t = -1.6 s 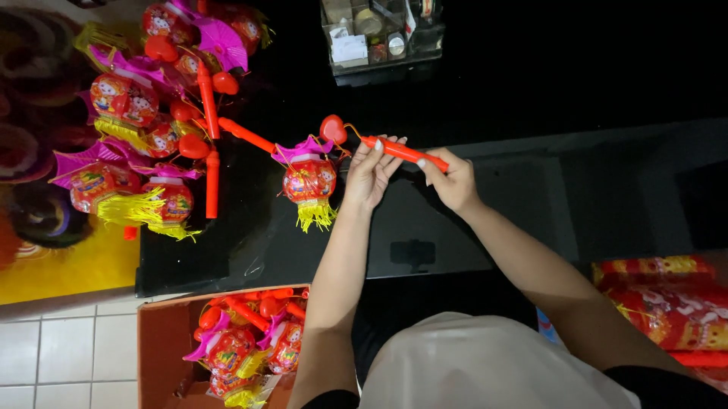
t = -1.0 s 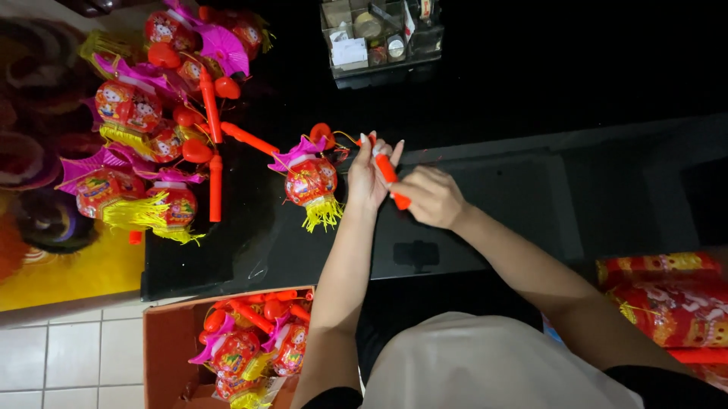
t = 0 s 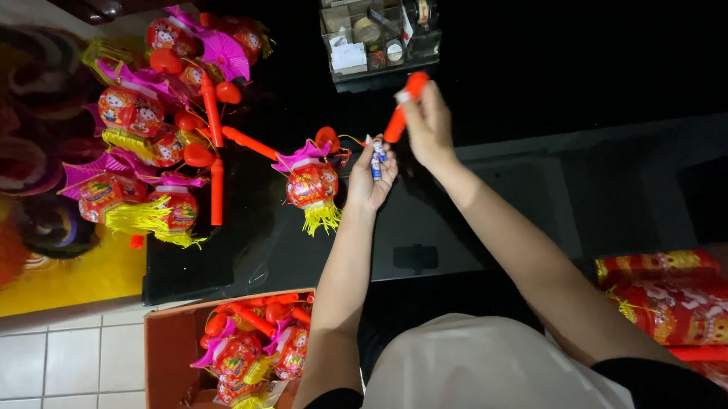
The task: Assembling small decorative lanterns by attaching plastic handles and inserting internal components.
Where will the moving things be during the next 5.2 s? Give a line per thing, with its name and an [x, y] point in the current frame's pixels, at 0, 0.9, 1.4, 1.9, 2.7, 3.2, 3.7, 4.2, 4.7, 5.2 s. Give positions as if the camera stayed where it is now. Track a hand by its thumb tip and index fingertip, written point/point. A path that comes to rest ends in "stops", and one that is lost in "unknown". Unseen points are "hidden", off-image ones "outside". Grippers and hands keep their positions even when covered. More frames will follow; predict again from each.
red plastic tube handle: [405, 108] [387, 165] [386, 137] [423, 143] [399, 166] [397, 154] stops
blue and white battery: [380, 151] [390, 176] [386, 127] [396, 128] stops
blue and white battery: [375, 166] hidden hidden [385, 138] stops
left hand: [370, 141]/[383, 139] [371, 138]/[386, 136] [352, 136]/[364, 135] [366, 137]/[372, 139] [372, 142]/[377, 138] [369, 143]/[368, 134] [372, 144]/[368, 129] [379, 145]/[374, 127] [378, 144]/[372, 127] [383, 144]/[379, 126]
right hand: [405, 97]/[408, 97] [381, 174]/[388, 155] [390, 143]/[393, 120] [412, 137]/[410, 124] [396, 177]/[393, 166] [404, 163]/[398, 155] [410, 163]/[403, 150] [409, 165]/[407, 159] [407, 162]/[400, 163] [408, 162]/[405, 156]

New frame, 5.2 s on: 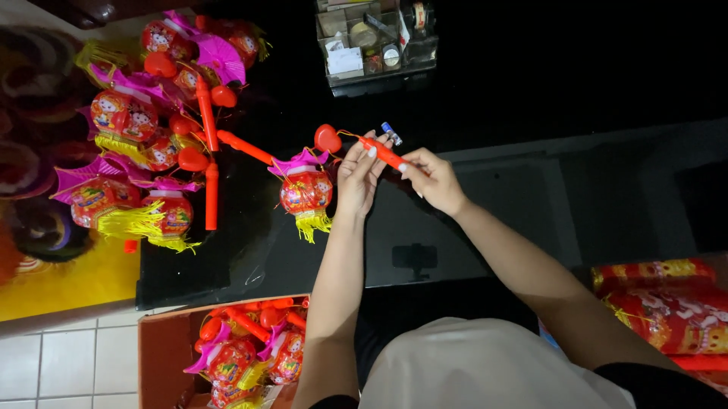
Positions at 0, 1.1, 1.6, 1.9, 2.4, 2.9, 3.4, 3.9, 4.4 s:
red lantern with pink top and yellow tassel: [306, 191] [306, 193] [306, 193] [306, 193] [305, 194] [305, 194] [316, 194] [316, 192] [339, 171]
red plastic tube handle: [392, 159] [397, 161] [398, 162] [398, 162] [398, 163] [395, 162] [419, 150] [411, 148] [421, 150]
left hand: [377, 150]/[374, 132] [376, 152]/[370, 137] [378, 154]/[372, 140] [379, 154]/[373, 141] [384, 157]/[378, 143] [385, 159]/[373, 147] [341, 189]/[320, 174] [339, 173]/[293, 151] [308, 149]/[350, 143]
right hand: [403, 168]/[400, 162] [393, 178]/[401, 152] [396, 173]/[401, 154] [395, 176]/[400, 154] [397, 172]/[395, 161] [395, 172]/[395, 154] [414, 158]/[415, 142] [417, 155]/[408, 163] [426, 145]/[418, 163]

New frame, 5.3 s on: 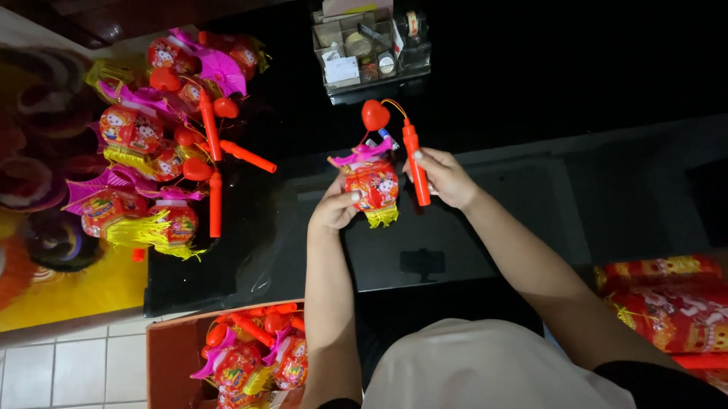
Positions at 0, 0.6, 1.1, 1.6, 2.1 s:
red lantern with pink top and yellow tassel: [371, 184] [374, 186] [383, 204] [393, 197] [376, 190]
red plastic tube handle: [416, 165] [412, 176] [430, 182] [434, 209] [450, 193]
left hand: [357, 196]/[367, 168] [389, 217]/[385, 173] [372, 251]/[392, 208] [375, 213]/[375, 186] [358, 182]/[372, 177]
right hand: [414, 152]/[406, 163] [409, 181]/[401, 169] [433, 195]/[421, 199] [433, 211]/[415, 202] [445, 167]/[425, 189]

